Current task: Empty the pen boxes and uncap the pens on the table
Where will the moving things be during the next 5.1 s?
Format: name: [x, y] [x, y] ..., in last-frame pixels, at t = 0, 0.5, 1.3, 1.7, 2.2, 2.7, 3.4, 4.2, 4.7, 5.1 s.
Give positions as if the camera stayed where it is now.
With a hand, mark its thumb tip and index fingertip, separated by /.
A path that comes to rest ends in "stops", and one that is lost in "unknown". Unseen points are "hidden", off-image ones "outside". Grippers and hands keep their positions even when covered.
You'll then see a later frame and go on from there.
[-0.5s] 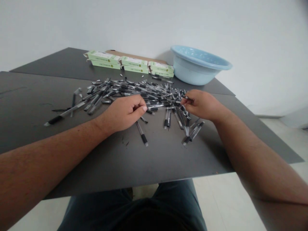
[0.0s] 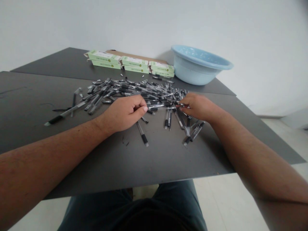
clear pen with black grip: [184, 106] [183, 106] [198, 92] [169, 111] [165, 117] [209, 86] [186, 91] [184, 99] stops
left hand: [146, 109]/[143, 111] [145, 109]/[143, 112] [147, 110]/[145, 112] [153, 118]/[157, 108] [152, 117]/[152, 119] [140, 103]/[139, 104] [137, 98]/[135, 101] stops
right hand: [182, 108]/[179, 109] [180, 108]/[177, 110] [185, 99]/[184, 98] [169, 114]/[163, 112] [164, 119]/[160, 119] [212, 78]/[187, 86] [183, 97]/[186, 86] [186, 103]/[177, 100] stops

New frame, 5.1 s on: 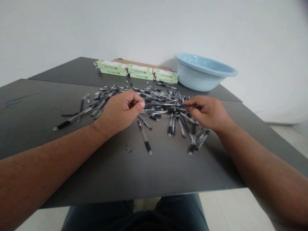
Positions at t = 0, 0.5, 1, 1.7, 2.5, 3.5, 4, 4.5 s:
clear pen with black grip: [189, 106] [189, 106] [188, 106] [189, 106] [188, 106] [171, 118] stops
left hand: [141, 104]/[141, 107] [141, 105]/[140, 107] [141, 104]/[141, 106] [141, 104]/[141, 106] [143, 106]/[142, 107] [154, 120]/[153, 117] [152, 119]/[151, 119] [152, 118]/[150, 119]
right hand: [190, 109]/[181, 106] [191, 109]/[181, 107] [191, 109]/[181, 107] [190, 109]/[181, 107] [191, 109]/[181, 107] [174, 121]/[166, 117] [174, 123]/[170, 119] [175, 121]/[172, 118]

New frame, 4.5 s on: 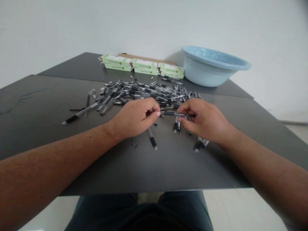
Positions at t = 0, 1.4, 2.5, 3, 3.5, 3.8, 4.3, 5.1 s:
clear pen with black grip: [178, 114] [178, 115] [177, 116] [177, 117] [175, 118] [178, 112] [183, 108] [183, 108]
left hand: [157, 113]/[156, 115] [158, 114]/[156, 116] [157, 114]/[156, 115] [158, 115]/[157, 116] [157, 116]/[157, 118] [149, 104]/[150, 103] [122, 95]/[125, 94] [125, 104]/[125, 108]
right hand: [181, 118]/[178, 114] [179, 118]/[177, 115] [179, 118]/[179, 120] [177, 119]/[177, 117] [175, 118]/[176, 123] [179, 112]/[180, 118] [185, 105]/[187, 113] [185, 105]/[187, 113]

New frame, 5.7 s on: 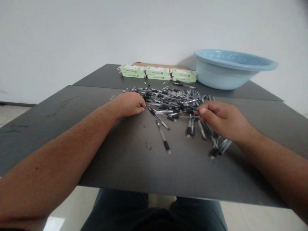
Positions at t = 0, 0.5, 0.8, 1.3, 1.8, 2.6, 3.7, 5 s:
clear pen with black grip: [196, 112] [196, 113] [196, 114] [190, 116] [189, 118] [187, 121] stops
left hand: [142, 108]/[144, 109] [142, 110]/[144, 112] [144, 109]/[144, 111] [162, 115]/[163, 115] [167, 116]/[169, 115] [170, 121]/[171, 120] [171, 119]/[170, 121] [173, 121]/[171, 123]
right hand: [199, 110]/[200, 117] [198, 111]/[200, 118] [197, 112]/[199, 118] [195, 119]/[194, 122] [194, 121]/[192, 123] [191, 124]/[188, 125] [191, 122]/[187, 124] [190, 122]/[189, 126]

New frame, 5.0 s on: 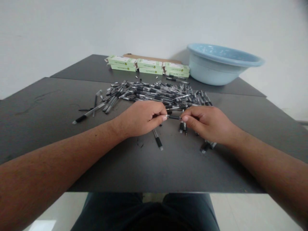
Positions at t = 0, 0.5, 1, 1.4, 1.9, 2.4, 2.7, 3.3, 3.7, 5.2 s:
right hand: [183, 118]/[181, 122] [183, 120]/[181, 119] [185, 120]/[181, 119] [185, 117]/[181, 112] [187, 116]/[183, 115] [186, 117]/[182, 117] [186, 118]/[183, 119] [185, 118]/[180, 119] [185, 118]/[180, 120] [184, 119]/[179, 117]

